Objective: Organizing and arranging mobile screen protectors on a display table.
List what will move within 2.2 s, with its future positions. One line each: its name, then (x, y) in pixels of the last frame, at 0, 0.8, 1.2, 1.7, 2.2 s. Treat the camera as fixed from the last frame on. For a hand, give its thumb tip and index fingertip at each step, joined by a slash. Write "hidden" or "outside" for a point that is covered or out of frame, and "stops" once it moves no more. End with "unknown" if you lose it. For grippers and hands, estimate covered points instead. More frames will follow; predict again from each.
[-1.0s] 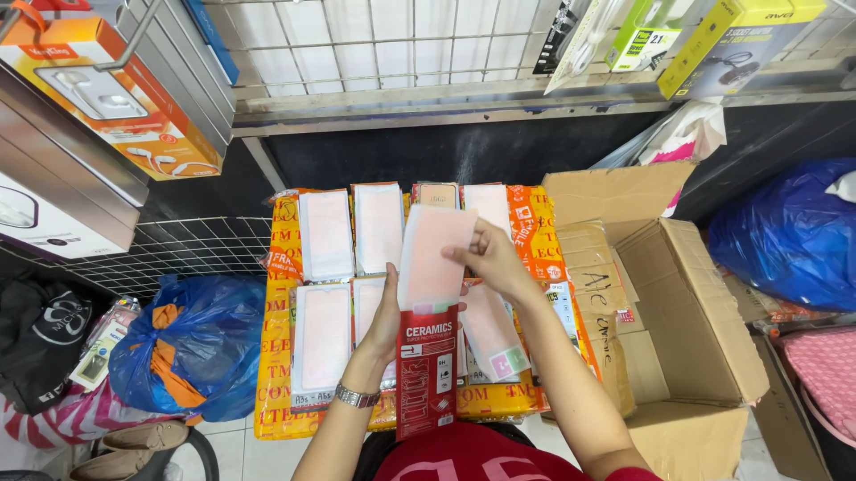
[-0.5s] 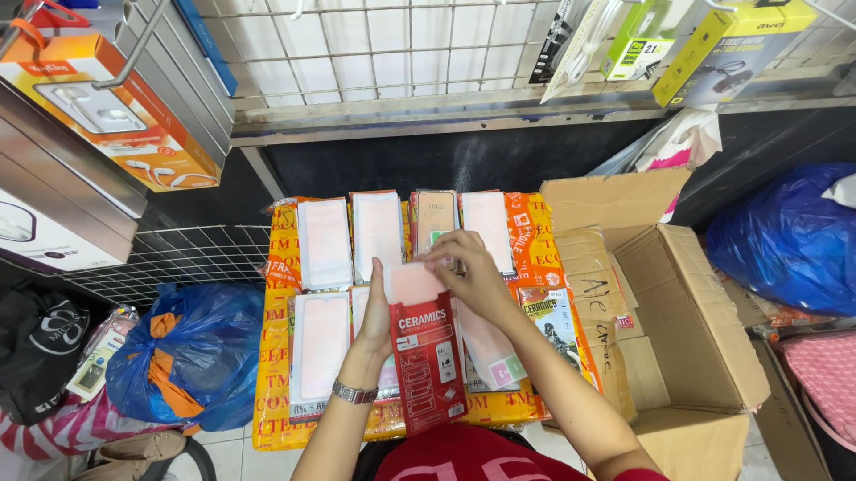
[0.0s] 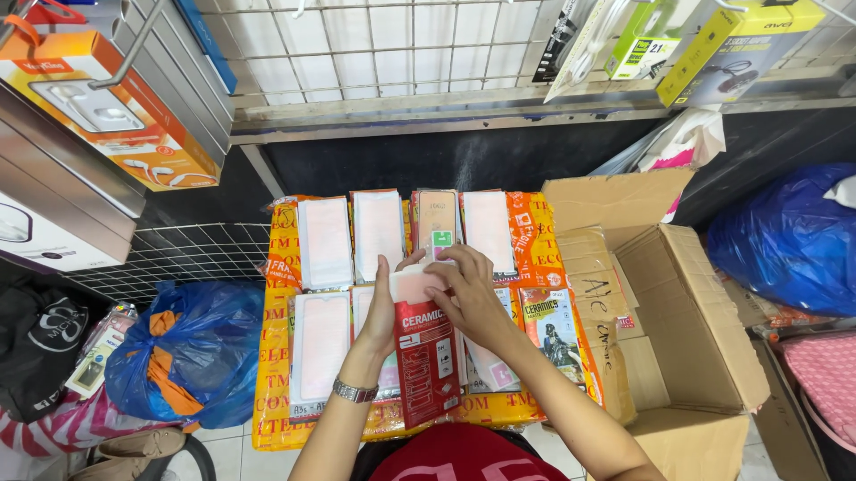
red Ceramics screen protector package: (427, 359) (419, 339) (423, 341) (422, 348) (423, 350)
left hand: (379, 258)/(426, 252) (404, 273)/(450, 281) (414, 278)/(454, 285) (420, 284)/(458, 295) (418, 287)/(461, 298)
right hand: (428, 293)/(429, 271) (449, 274)/(447, 267) (446, 291)/(440, 269) (451, 287)/(446, 273) (446, 289)/(446, 276)

